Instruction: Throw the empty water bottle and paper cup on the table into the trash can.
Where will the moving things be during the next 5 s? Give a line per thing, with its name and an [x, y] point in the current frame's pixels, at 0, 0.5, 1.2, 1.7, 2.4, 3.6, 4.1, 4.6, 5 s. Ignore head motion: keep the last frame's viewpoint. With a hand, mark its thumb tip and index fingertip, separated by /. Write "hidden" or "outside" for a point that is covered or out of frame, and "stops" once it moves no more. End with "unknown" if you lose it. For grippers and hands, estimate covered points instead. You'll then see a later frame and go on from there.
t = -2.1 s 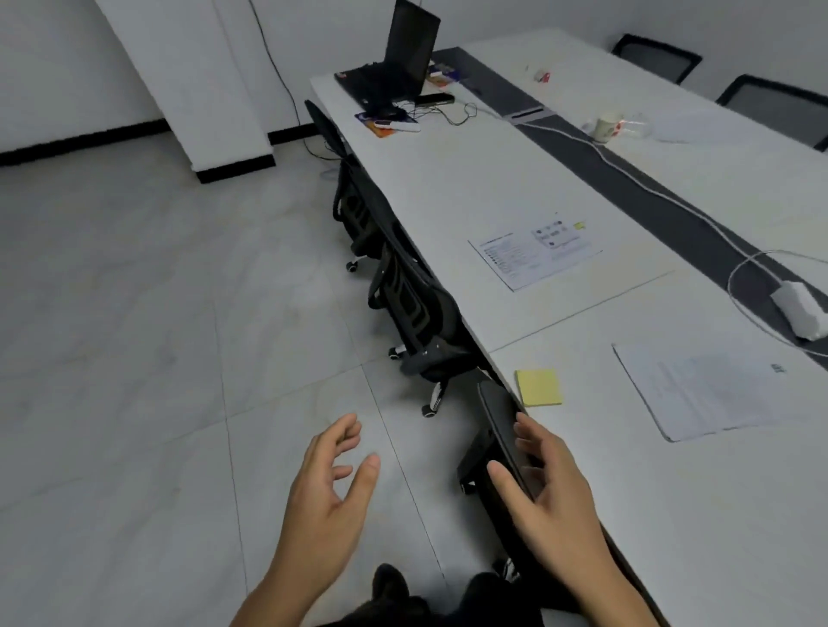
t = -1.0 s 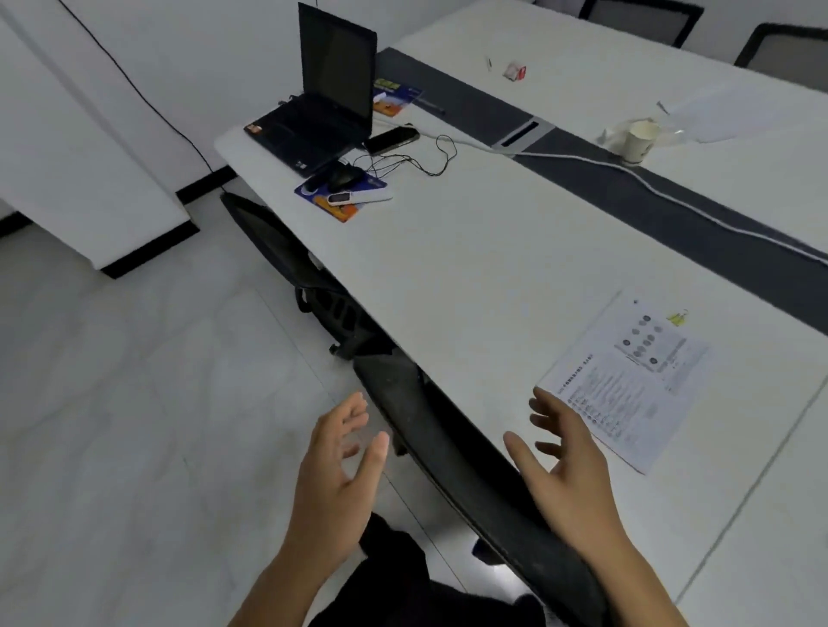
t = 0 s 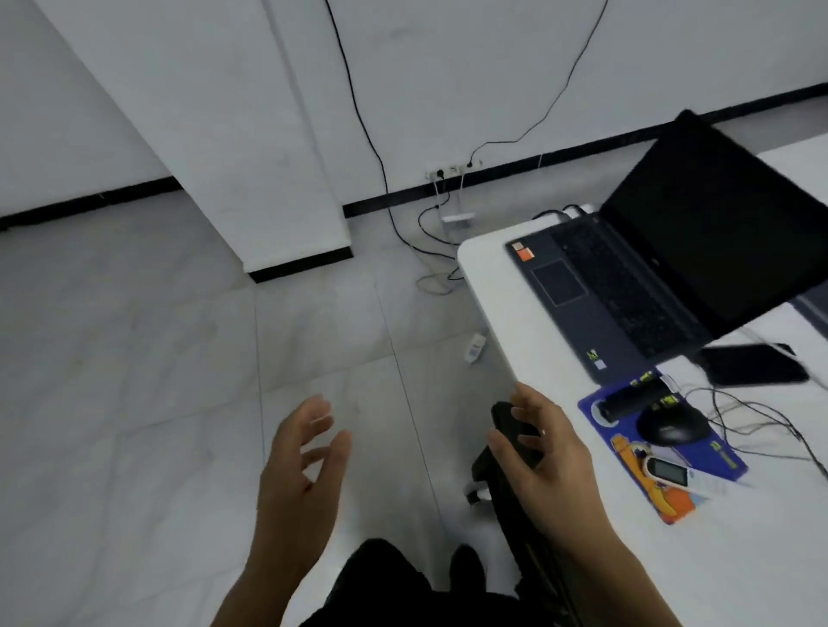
left hand: [343, 440]/[329, 400] [301, 159]/[300, 146] [424, 12]/outside outside outside outside outside outside outside
right hand: [494, 438]/[513, 388] [407, 200]/[427, 179] [490, 39]/[512, 37] [579, 2]/[607, 7] outside outside outside outside outside

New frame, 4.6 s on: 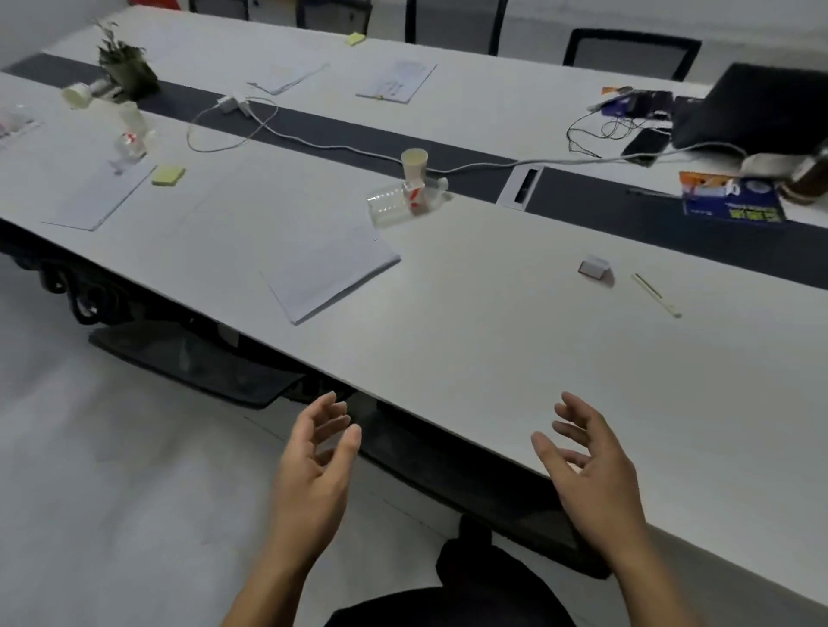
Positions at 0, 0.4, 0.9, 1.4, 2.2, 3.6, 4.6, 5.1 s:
clear plastic water bottle with red label: [405, 200] [405, 200] [405, 200] [386, 215] [253, 208] outside outside outside
white paper cup: [414, 165] [414, 165] [414, 165] [411, 162] [366, 247] outside outside outside
left hand: [354, 429]/[341, 395] [323, 272]/[317, 248] [376, 195]/[373, 184] [363, 230]/[368, 203] [226, 245]/[220, 217] outside outside outside
right hand: [538, 434]/[561, 392] [450, 275]/[467, 249] [419, 197]/[436, 185] [396, 159]/[426, 145] [339, 244]/[390, 223] outside outside outside

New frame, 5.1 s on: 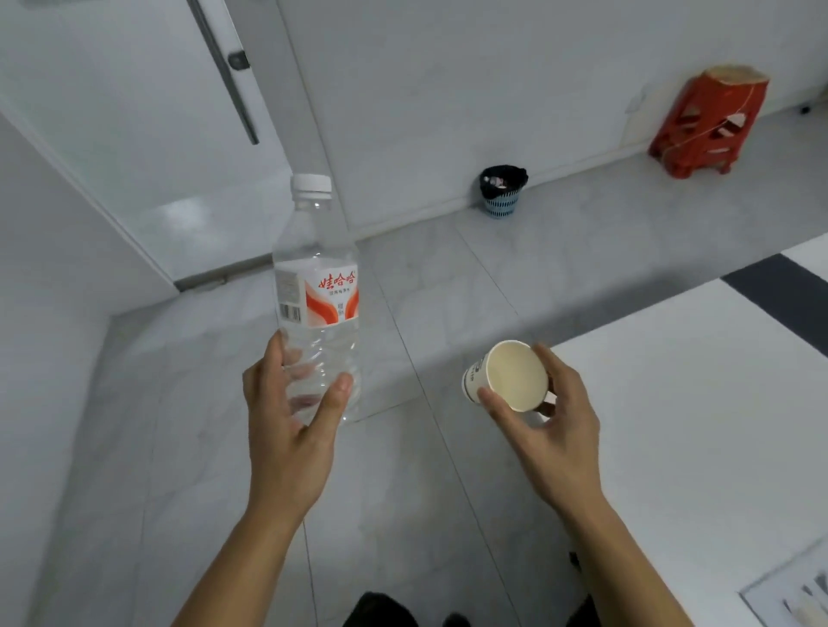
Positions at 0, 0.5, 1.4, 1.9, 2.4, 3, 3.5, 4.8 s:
clear plastic water bottle with red label: [317, 300] [406, 112] [485, 30] [509, 70] [502, 135] [503, 172] [524, 127] hidden
white paper cup: [507, 376] [501, 154] [536, 39] [538, 66] [513, 161] [504, 184] [504, 184] hidden
left hand: [341, 383]/[290, 327] [414, 139]/[392, 117] [489, 35]/[476, 29] [510, 57]/[498, 71] [506, 140]/[501, 135] [494, 175]/[495, 169] [512, 130]/[508, 131] [535, 53]/[552, 50]
right hand: [487, 398]/[533, 345] [487, 158]/[519, 142] [526, 39]/[547, 34] [531, 63]/[548, 64] [508, 160]/[517, 160] [513, 182]/[519, 182] [539, 140]/[545, 146] [478, 89]/[479, 94]

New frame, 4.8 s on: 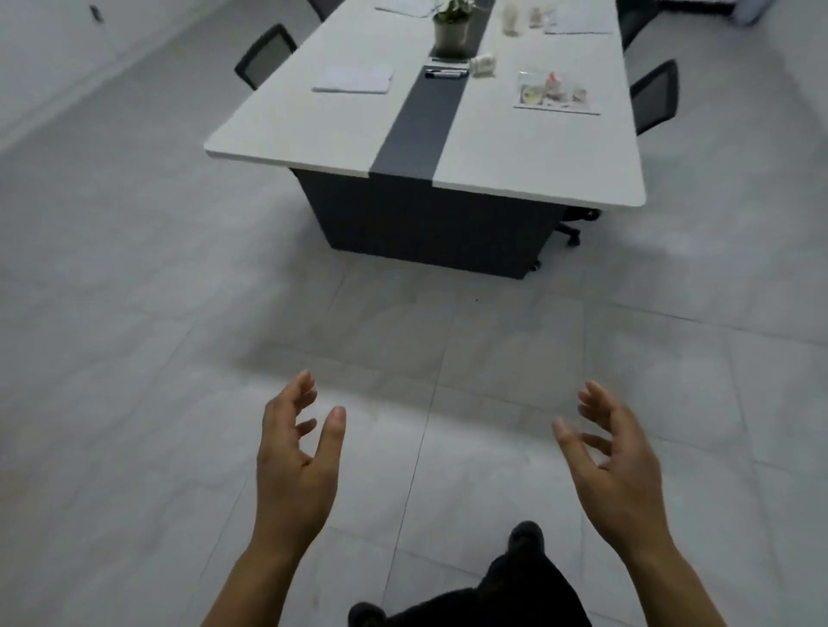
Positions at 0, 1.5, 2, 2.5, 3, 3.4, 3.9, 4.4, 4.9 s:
clear plastic water bottle with red label: [552, 88] [552, 88] [552, 88] [552, 88] [552, 88] [533, 82] [535, 83] [581, 67] [717, 31]
white paper cup: [483, 65] [483, 65] [483, 65] [483, 65] [483, 65] [483, 65] [511, 63] [585, 46] [651, 23]
left hand: [336, 409]/[310, 370] [738, 69]/[722, 60] [700, 19]/[684, 9] [628, 29]/[614, 23] [581, 48]/[565, 51] [548, 77]/[531, 70] [554, 80]/[532, 70] [604, 49]/[588, 60] [731, 11]/[733, 10]
right hand: [556, 425]/[584, 383] [815, 91]/[824, 84] [735, 24]/[730, 13] [659, 13]/[649, 5] [582, 43]/[567, 40] [517, 58]/[503, 49] [520, 63]/[510, 54] [597, 44]/[582, 34] [666, 21]/[643, 5]

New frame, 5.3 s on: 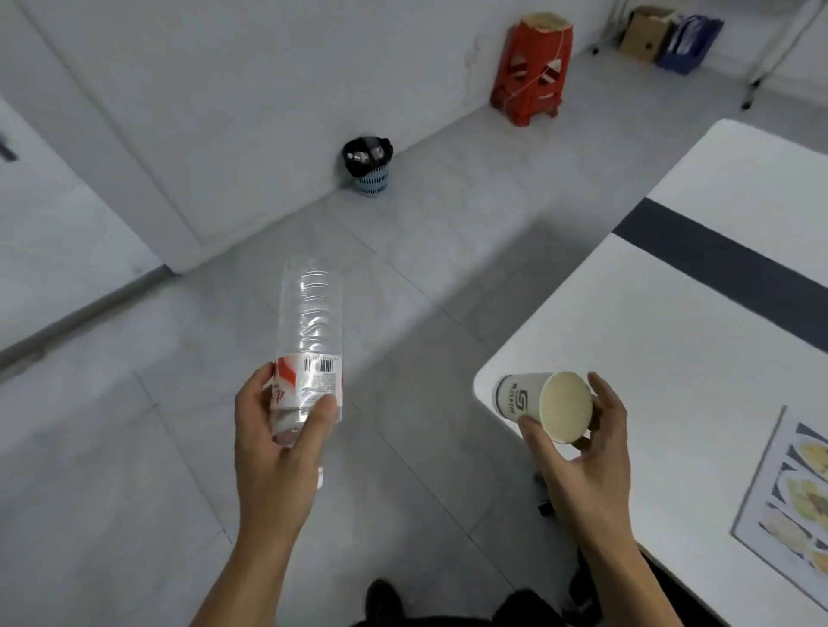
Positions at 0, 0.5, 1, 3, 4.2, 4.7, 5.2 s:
clear plastic water bottle with red label: [309, 362] [272, 206] [272, 80] [343, 129] [366, 123] [366, 123] hidden
white paper cup: [545, 403] [430, 244] [388, 83] [368, 157] [369, 141] [369, 141] hidden
left hand: [329, 402]/[284, 364] [285, 218]/[257, 197] [285, 93]/[264, 74] [342, 127]/[338, 125] [364, 4]/[359, 9] outside outside
right hand: [522, 424]/[588, 372] [416, 252]/[453, 226] [379, 84]/[408, 70] [362, 158]/[373, 154] [412, 21]/[422, 25] outside outside

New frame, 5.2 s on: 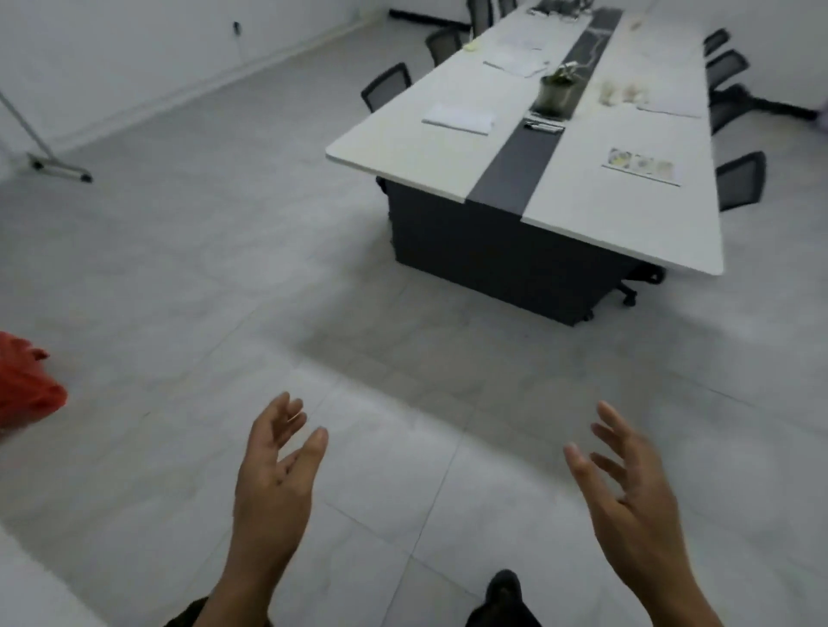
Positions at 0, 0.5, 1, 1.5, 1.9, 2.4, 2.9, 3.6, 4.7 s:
clear plastic water bottle with red label: [634, 94] [634, 94] [634, 94] [634, 94] [634, 94] [634, 94] [634, 94] [634, 94] [665, 58]
left hand: [320, 432]/[294, 393] [799, 406]/[765, 357] outside/[823, 266] outside outside outside [824, 60]/[812, 55] [720, 52]/[709, 48] [630, 88]/[614, 87]
right hand: [570, 455]/[597, 402] outside outside outside outside outside outside [733, 53]/[724, 47] [672, 56]/[668, 52]

